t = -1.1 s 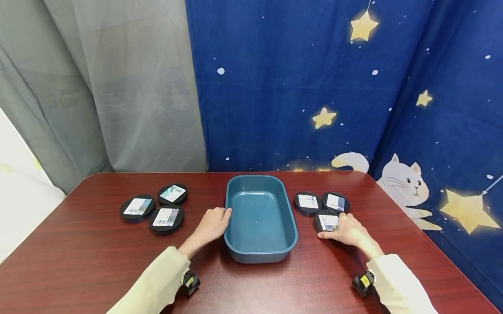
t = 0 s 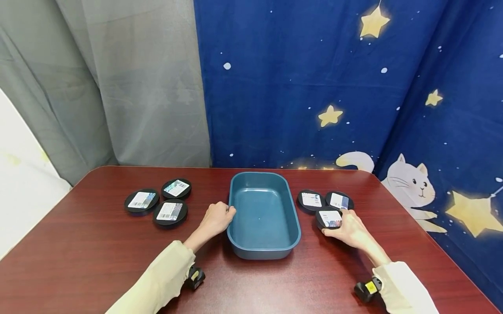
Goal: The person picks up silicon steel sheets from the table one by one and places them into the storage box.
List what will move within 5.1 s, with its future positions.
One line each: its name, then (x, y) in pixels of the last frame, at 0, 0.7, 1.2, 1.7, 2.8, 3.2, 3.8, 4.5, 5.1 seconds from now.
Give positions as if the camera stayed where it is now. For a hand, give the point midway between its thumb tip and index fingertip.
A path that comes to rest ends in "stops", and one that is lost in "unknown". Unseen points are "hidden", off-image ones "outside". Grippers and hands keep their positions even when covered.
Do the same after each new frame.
black round disc with white label: (331, 219) (309, 205) (288, 197) (275, 185) (261, 191) (261, 196) (259, 200) stops
right hand: (328, 222) (306, 206) (284, 198) (271, 186) (259, 193) (258, 198) (258, 203) (260, 195) (277, 185)

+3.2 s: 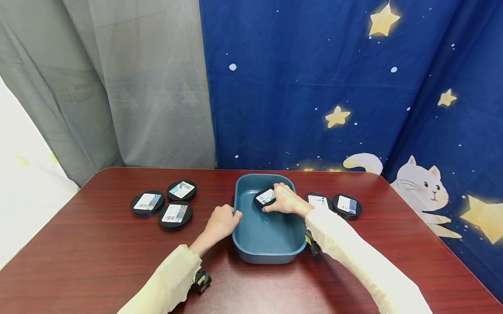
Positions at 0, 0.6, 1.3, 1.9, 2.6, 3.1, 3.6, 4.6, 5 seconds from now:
right hand: (264, 200) (263, 206) (266, 197) (283, 187) (322, 195) (344, 197) (348, 204) (344, 209) (344, 211)

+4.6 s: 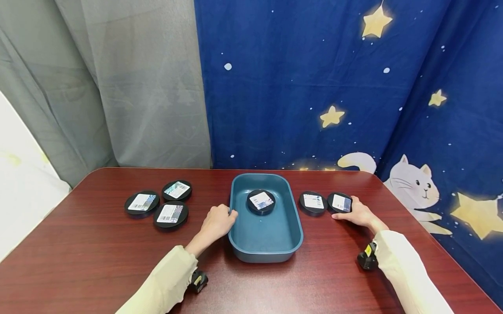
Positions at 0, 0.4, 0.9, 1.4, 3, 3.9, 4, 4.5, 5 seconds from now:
black round disc with white label: (341, 204) (341, 204) (344, 205) (346, 203) (303, 187) (277, 187) (276, 187) (268, 189) (262, 192)
right hand: (339, 208) (339, 209) (343, 209) (345, 207) (299, 189) (274, 189) (272, 189) (265, 191) (258, 195)

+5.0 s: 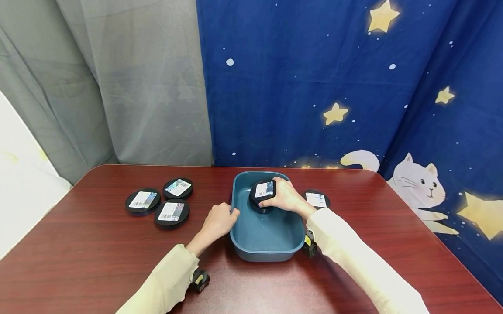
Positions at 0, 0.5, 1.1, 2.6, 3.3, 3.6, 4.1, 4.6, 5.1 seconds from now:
right hand: (260, 193) (261, 194) (260, 198) (311, 184) (320, 194) (321, 203) (316, 205) stops

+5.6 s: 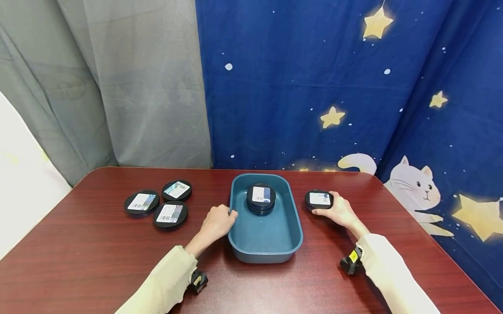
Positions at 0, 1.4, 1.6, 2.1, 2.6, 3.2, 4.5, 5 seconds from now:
black round disc with white label: (319, 200) (306, 186) (301, 185) (286, 185) (273, 188) (267, 190) (263, 190) (262, 189)
right hand: (318, 202) (303, 188) (298, 187) (282, 187) (270, 190) (263, 192) (259, 192) (259, 192)

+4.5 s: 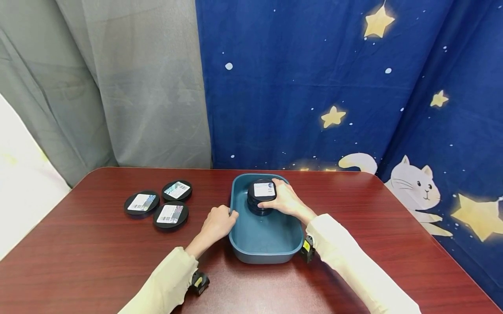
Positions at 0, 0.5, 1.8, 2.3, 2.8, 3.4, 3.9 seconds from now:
left hand: (227, 219) (227, 219) (227, 218) (228, 218) (222, 213) (179, 212) (150, 213)
right hand: (260, 192) (260, 192) (284, 211) (289, 214) stops

